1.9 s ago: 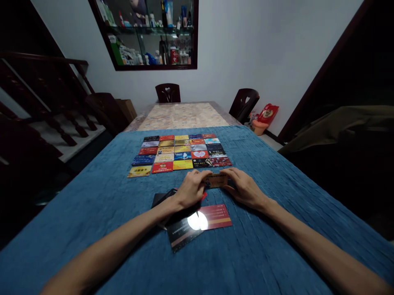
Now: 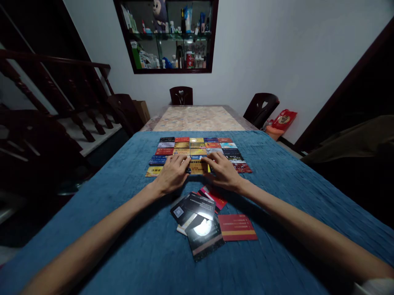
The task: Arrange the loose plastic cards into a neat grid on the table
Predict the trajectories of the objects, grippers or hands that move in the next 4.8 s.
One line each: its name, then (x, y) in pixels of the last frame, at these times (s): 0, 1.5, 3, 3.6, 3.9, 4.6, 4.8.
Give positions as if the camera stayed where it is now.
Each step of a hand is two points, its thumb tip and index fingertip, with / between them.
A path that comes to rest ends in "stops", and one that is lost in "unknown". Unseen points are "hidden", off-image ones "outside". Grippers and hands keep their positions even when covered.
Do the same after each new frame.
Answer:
gold card: (198, 167) (184, 149) (183, 151) stops
left hand: (186, 172)/(192, 160) (176, 155)/(179, 152) (176, 155)/(179, 155) (183, 181)/(189, 177) (191, 199)/(197, 193) (190, 212)/(198, 200) (192, 211)/(197, 199)
right hand: (205, 171)/(200, 162) (188, 155)/(189, 154) (190, 153)/(189, 152) (200, 168)/(198, 169) (206, 190)/(202, 188) (202, 216)/(200, 204) (203, 220)/(198, 205)

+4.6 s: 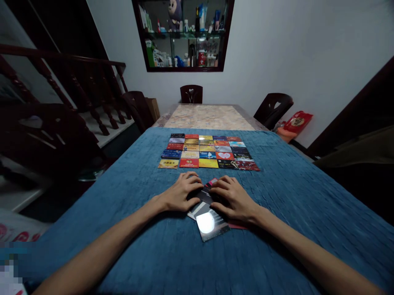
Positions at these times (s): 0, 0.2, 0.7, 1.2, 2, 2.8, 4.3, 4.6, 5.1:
black card with white lettering: (207, 195) (207, 195) (207, 193) (207, 185) (204, 179) (202, 175) (186, 157) (181, 146) (176, 136)
left hand: (199, 201)/(206, 190) (200, 199)/(206, 190) (200, 191)/(203, 189) (195, 183)/(202, 183) (191, 181)/(199, 171) (189, 177)/(195, 169) (175, 163)/(183, 151) (171, 151)/(178, 141) (170, 140)/(173, 134)
right hand: (210, 205)/(208, 194) (210, 208)/(206, 195) (212, 202)/(207, 194) (217, 190)/(213, 192) (215, 183)/(208, 176) (211, 181)/(206, 168) (196, 163)/(191, 151) (190, 151)/(185, 141) (184, 139)/(181, 134)

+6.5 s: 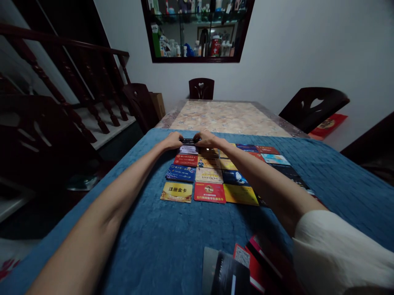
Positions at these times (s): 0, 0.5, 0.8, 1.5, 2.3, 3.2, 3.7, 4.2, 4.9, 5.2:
dark red card with gold stripe: outside outside outside outside outside outside outside outside (326, 286) (321, 282)
left hand: (180, 145)/(184, 144) (180, 144)/(184, 143) (179, 144)/(182, 141) (182, 159)/(187, 154) outside/(304, 290) outside outside outside outside (299, 283)/(324, 281)
right hand: (196, 145)/(193, 141) (196, 145)/(194, 140) (195, 146)/(194, 140) (213, 164)/(209, 166) outside/(319, 289) outside outside outside outside/(346, 287) outside/(351, 282)

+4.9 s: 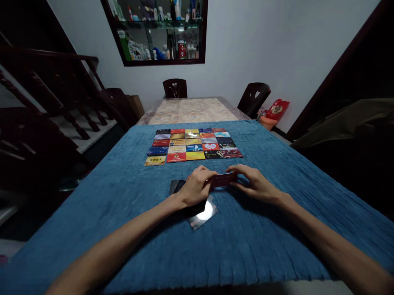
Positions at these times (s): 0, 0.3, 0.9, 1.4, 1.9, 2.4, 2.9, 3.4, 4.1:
dark red card with gold stripe: (223, 179) (221, 178) (215, 174) (210, 171) (191, 159) (170, 143) (158, 138) stops
left hand: (210, 182)/(221, 178) (208, 177)/(217, 173) (205, 172)/(213, 170) (200, 172)/(207, 166) (186, 169)/(192, 153) (165, 151)/(170, 139) (155, 145)/(158, 137) (154, 147)/(157, 143) (155, 146)/(158, 145)
right hand: (231, 182)/(225, 173) (228, 181)/(224, 169) (224, 179)/(220, 166) (221, 177)/(216, 163) (204, 168)/(199, 152) (183, 151)/(179, 141) (171, 144)/(168, 141) (168, 144)/(168, 144) (168, 146)/(168, 146)

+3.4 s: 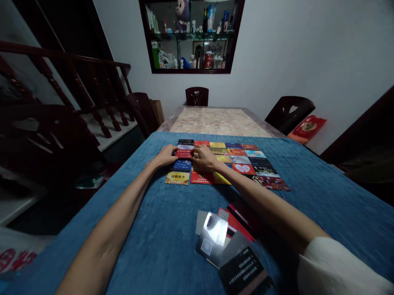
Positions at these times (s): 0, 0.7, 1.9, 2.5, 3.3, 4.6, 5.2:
red card with black stripe: (244, 220) (244, 220) (244, 220) (244, 220) (250, 221) (249, 214) (247, 201)
left hand: (176, 158)/(180, 154) (178, 157)/(179, 155) (176, 154)/(179, 153) (189, 151)/(192, 153) (240, 210)/(247, 211) (237, 207)/(245, 206) (231, 196)/(240, 197)
right hand: (192, 157)/(191, 156) (191, 158)/(191, 158) (200, 158)/(196, 155) (229, 179)/(224, 178) (259, 237)/(249, 215) (266, 221)/(255, 214) (268, 206)/(256, 192)

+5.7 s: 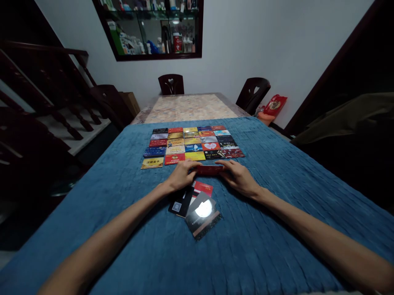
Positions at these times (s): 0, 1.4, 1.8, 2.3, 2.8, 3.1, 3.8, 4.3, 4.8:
left hand: (195, 171)/(204, 167) (195, 172)/(204, 165) (196, 172)/(202, 165) (197, 171)/(202, 166) (198, 173)/(204, 171) (198, 172)/(205, 171) (199, 172)/(206, 172) (198, 173)/(204, 168) (203, 173)/(207, 168)

